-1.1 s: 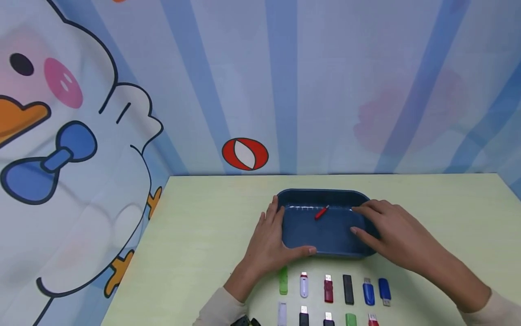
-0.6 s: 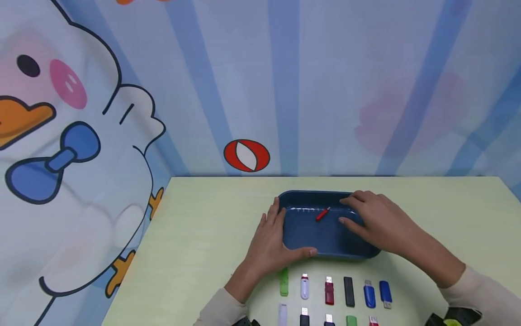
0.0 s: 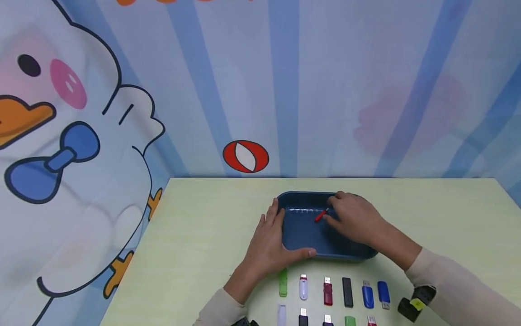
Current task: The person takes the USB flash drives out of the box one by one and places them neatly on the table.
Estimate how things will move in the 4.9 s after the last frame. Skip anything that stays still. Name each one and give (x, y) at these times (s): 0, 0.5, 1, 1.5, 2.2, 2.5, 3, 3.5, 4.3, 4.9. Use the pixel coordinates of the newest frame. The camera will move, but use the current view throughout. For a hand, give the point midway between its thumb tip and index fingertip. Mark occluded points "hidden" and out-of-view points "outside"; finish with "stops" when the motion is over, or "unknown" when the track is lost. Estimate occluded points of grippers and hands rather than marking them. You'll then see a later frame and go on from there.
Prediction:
red USB flash drive: (321, 216) (319, 218) (321, 222) (323, 220) (325, 220) (329, 221) (335, 222) (341, 226) (354, 237) (373, 258)
right hand: (321, 209) (315, 213) (319, 217) (318, 218) (319, 218) (323, 217) (328, 219) (333, 224) (344, 234) (361, 253)

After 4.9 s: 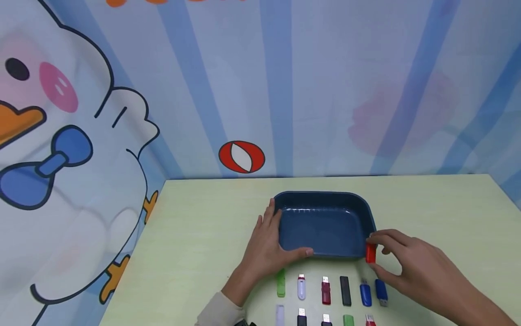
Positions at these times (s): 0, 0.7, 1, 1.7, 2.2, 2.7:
red USB flash drive: (370, 253) (379, 272) (381, 286) (386, 308) (388, 324) outside
right hand: (359, 249) (364, 270) (368, 281) (371, 300) (375, 317) outside

